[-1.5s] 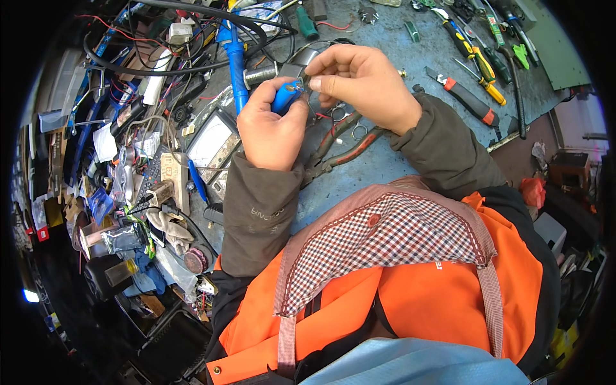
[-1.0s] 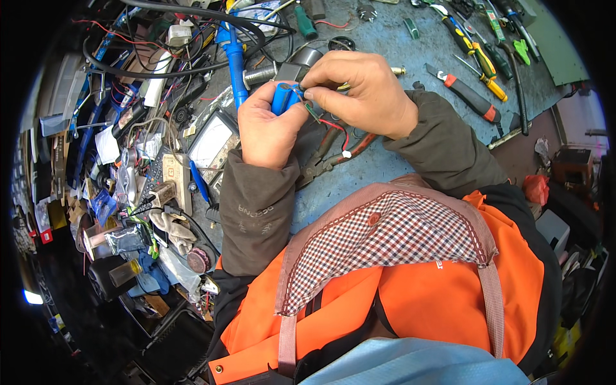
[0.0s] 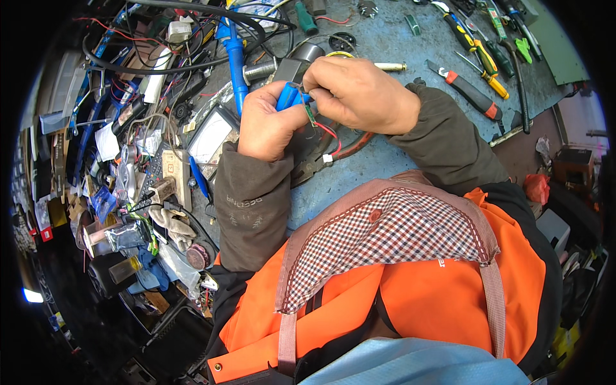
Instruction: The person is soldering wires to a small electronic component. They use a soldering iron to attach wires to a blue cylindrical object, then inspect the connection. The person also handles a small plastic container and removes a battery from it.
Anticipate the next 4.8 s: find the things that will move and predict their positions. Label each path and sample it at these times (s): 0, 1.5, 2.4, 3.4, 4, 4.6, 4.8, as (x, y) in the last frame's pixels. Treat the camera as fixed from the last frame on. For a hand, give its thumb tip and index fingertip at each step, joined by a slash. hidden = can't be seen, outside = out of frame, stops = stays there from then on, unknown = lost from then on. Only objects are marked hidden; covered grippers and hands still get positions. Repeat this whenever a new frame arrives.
right hand: (313, 97)/(313, 85) (316, 97)/(317, 89) (314, 96)/(316, 87) (311, 87)/(316, 87) (366, 28)/(360, 31) (421, 14)/(423, 22) (425, 14)/(426, 23)

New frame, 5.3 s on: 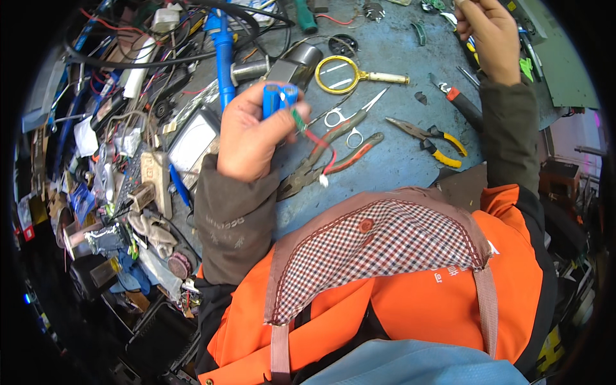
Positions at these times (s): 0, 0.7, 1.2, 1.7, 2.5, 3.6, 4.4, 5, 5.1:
blue battery pack with wires: (278, 100) (269, 102) (254, 23) (169, 87) (183, 80) (210, 91) (256, 106) stops
black hot air gun: hidden hidden hidden hidden hidden (388, 35) (340, 41) (334, 43) (333, 43)
left hand: (299, 106)/(298, 97) (240, 79)/(256, 58) (196, 110)/(152, 60) (192, 76)/(183, 69) (198, 69)/(186, 65) (232, 93)/(207, 82) (248, 126)/(244, 97) stops
right hand: (451, 1)/outside (280, 97)/(281, 86) (274, 27)/(260, 11) unknown

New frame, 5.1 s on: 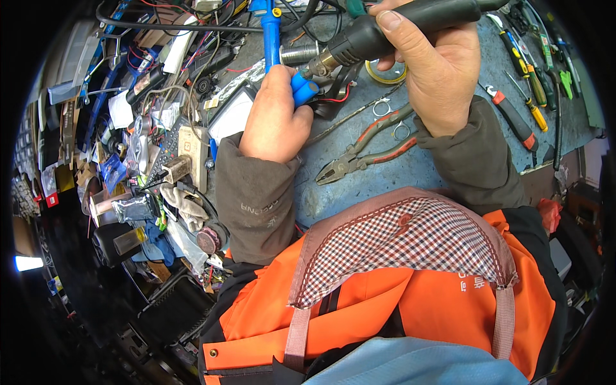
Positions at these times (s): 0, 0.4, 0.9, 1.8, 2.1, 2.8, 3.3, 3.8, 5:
left hand: (296, 107)/(292, 80) (297, 107)/(291, 81) (297, 107)/(292, 81) (297, 108)/(294, 82) (296, 109)/(294, 82) (298, 109)/(294, 84) (299, 109)/(295, 84) (295, 108)/(296, 85) (294, 111)/(302, 89)

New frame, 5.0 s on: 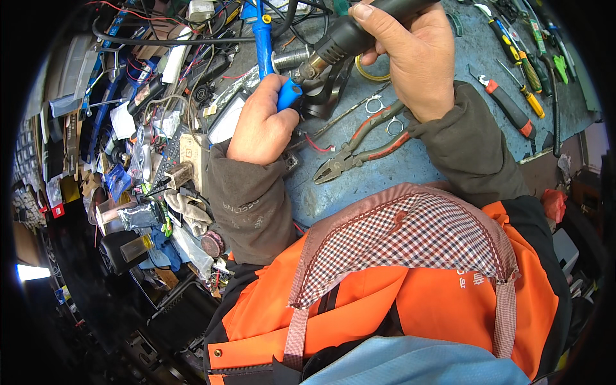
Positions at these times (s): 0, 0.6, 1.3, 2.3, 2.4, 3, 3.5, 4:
left hand: (288, 114)/(295, 92) (288, 114)/(292, 95) (287, 115)/(288, 83) (287, 115)/(274, 70) (287, 115)/(276, 70) stops

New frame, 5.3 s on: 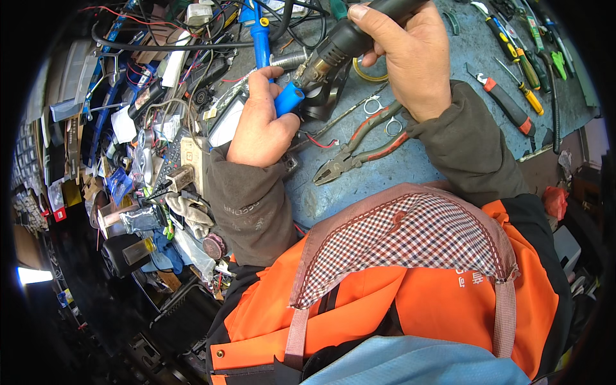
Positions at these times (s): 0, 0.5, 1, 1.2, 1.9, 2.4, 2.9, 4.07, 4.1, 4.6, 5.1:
blue battery pack with wires: (289, 98) (292, 98) (299, 89) (309, 89) (238, 73) (225, 81) (284, 82) (305, 83) (305, 83) (289, 88) (290, 90)
black hot air gun: (361, 29) (361, 30) (365, 12) outside hidden hidden hidden hidden hidden hidden hidden
left hand: (287, 119)/(277, 76) (288, 118)/(280, 75) (296, 109)/(288, 68) (301, 107)/(301, 81) (254, 86)/(232, 62) (236, 87)/(216, 73) (282, 95)/(273, 69) (292, 97)/(290, 72) (293, 97)/(289, 72) (297, 103)/(294, 78) (298, 106)/(298, 82)
right hand: (359, 11)/(377, 3) (361, 13)/(379, 2) outside outside unknown

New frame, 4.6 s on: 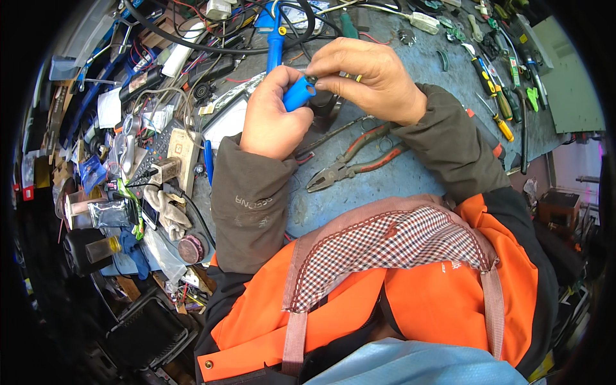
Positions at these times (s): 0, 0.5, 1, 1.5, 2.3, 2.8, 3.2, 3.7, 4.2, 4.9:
blue battery pack with wires: (298, 94) (301, 96) (305, 96) (308, 100) (309, 98) (307, 97) (307, 98) (306, 100) (306, 95) (279, 90)
left hand: (303, 110)/(306, 87) (305, 113)/(309, 90) (299, 105)/(303, 83) (302, 104)/(305, 86) (301, 101)/(305, 85) (301, 100)/(304, 86) (301, 100)/(303, 85) (301, 102)/(303, 87) (297, 102)/(298, 85) (293, 93)/(285, 82)
right hand: (323, 84)/(310, 69) (322, 85)/(317, 78) (322, 84)/(312, 76) (324, 88)/(316, 76) (320, 83)/(318, 70) (323, 87)/(318, 69) (324, 89)/(315, 72) (326, 88)/(323, 77) (326, 78)/(327, 67) (374, 32)/(362, 21)

